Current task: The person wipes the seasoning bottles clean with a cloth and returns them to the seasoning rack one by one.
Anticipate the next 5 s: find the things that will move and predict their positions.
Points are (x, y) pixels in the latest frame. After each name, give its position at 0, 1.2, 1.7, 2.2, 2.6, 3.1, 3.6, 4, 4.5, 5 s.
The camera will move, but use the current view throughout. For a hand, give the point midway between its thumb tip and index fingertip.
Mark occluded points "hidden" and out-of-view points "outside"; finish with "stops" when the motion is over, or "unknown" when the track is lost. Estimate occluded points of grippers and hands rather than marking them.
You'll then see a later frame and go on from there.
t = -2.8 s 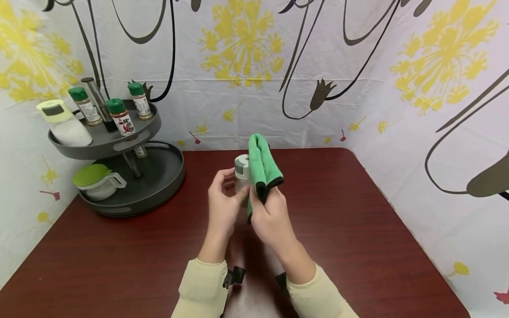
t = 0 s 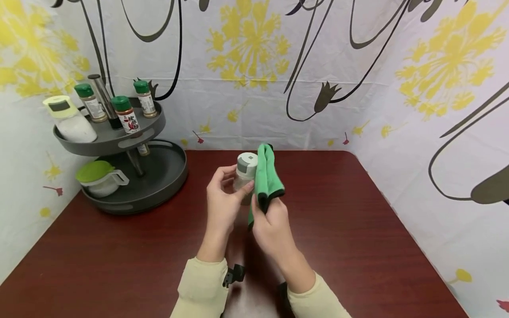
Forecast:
green cloth with black trim: (267, 177) (266, 187) (268, 175) (272, 175) (263, 175) (262, 194) (267, 187) (274, 169) (268, 185) (264, 171)
left hand: (251, 175) (247, 172) (248, 170) (251, 172) (249, 171) (236, 168) (248, 173) (253, 176) (250, 176) (255, 178)
right hand: (260, 189) (262, 194) (263, 189) (267, 179) (260, 183) (259, 198) (263, 190) (272, 171) (260, 186) (266, 168)

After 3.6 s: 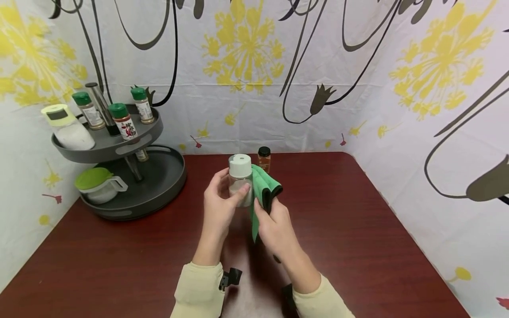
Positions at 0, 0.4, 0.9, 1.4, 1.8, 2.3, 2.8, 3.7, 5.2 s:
green cloth with black trim: (264, 190) (270, 171) (265, 188) (260, 174) (263, 186) (261, 178) (266, 172) (263, 167) (263, 210)
right hand: (260, 192) (268, 173) (257, 189) (262, 171) (260, 179) (256, 181) (261, 174) (256, 166) (271, 206)

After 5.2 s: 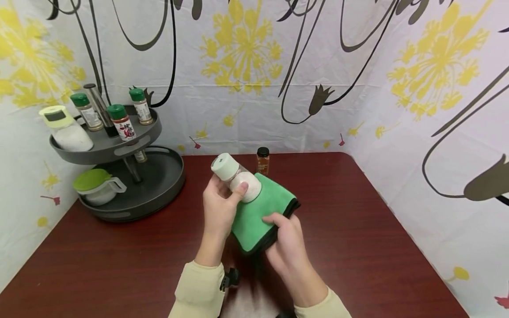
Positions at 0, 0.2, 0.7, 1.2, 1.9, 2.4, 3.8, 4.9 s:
green cloth with black trim: (262, 210) (272, 195) (255, 212) (265, 192) (265, 192) (267, 193) (273, 183) (263, 199)
left hand: (246, 175) (249, 176) (246, 171) (243, 172) (241, 174) (241, 176) (244, 177) (237, 169)
right hand: (270, 206) (274, 197) (257, 207) (262, 197) (259, 199) (267, 198) (274, 190) (269, 198)

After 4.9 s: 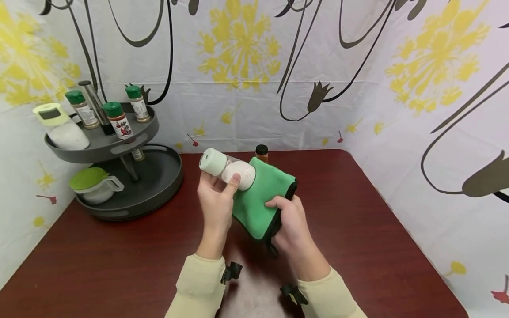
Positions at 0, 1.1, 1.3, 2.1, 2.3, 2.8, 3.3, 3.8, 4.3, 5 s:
clear salt shaker with pale green cap: (227, 169) (175, 158) (171, 153) (166, 156) (168, 156) (173, 164) (167, 155) stops
green cloth with black trim: (262, 197) (267, 195) (266, 198) (267, 202) (266, 202) (271, 202) (275, 198) (288, 196) (302, 199) (302, 199)
left hand: (235, 166) (179, 154) (174, 153) (163, 151) (164, 149) (176, 143) (208, 149) (226, 185) (251, 183) (261, 155)
right hand: (268, 196) (277, 193) (276, 196) (275, 200) (274, 200) (275, 199) (283, 192) (296, 189) (312, 191) (315, 193)

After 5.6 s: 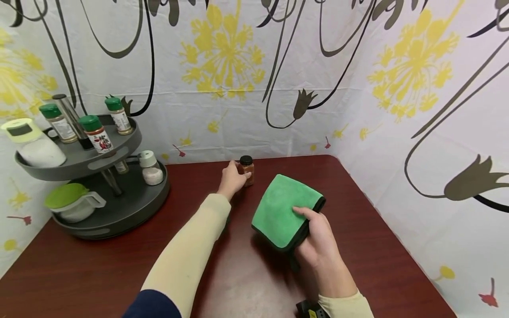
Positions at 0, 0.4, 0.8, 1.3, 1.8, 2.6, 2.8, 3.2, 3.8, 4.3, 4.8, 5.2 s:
green cloth with black trim: (285, 210) (282, 207) (277, 205) (263, 189) (232, 189) (230, 192) (223, 185) (222, 185) (223, 173) (221, 185) (221, 182) (225, 175)
orange spice jar with black lid: (247, 170) (240, 162) (218, 164) (217, 199) (219, 203) (221, 208) (222, 210) (220, 206) (217, 200) (218, 201) stops
left hand: (249, 168) (243, 160) (222, 160) (223, 197) (230, 215) (232, 210) (235, 208) (223, 196) (230, 193) (221, 207) (226, 197) (235, 198)
right hand: (297, 202) (294, 199) (287, 196) (267, 188) (235, 196) (234, 201) (234, 192) (236, 190) (235, 186) (225, 191) (235, 188) (234, 182)

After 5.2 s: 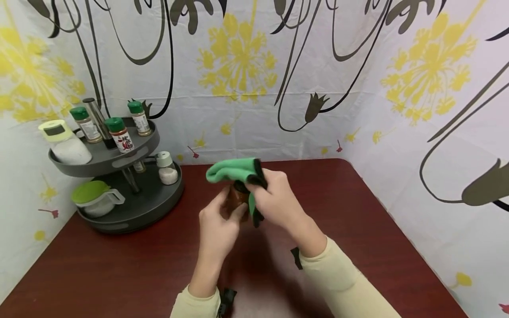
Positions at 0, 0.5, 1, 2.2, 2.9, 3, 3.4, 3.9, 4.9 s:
green cloth with black trim: (239, 175) (255, 204) (265, 182) (256, 216) (265, 194) (261, 206) (269, 191) (256, 216) (255, 221)
orange spice jar with black lid: (236, 199) (234, 192) (246, 198) (238, 193) (243, 190) (241, 189) (246, 195) (239, 192) (229, 193)
left hand: (247, 198) (236, 188) (248, 194) (241, 187) (245, 185) (244, 183) (247, 190) (241, 186) (233, 184)
right hand: (247, 182) (255, 213) (265, 187) (255, 208) (264, 202) (262, 208) (267, 196) (259, 212) (256, 215)

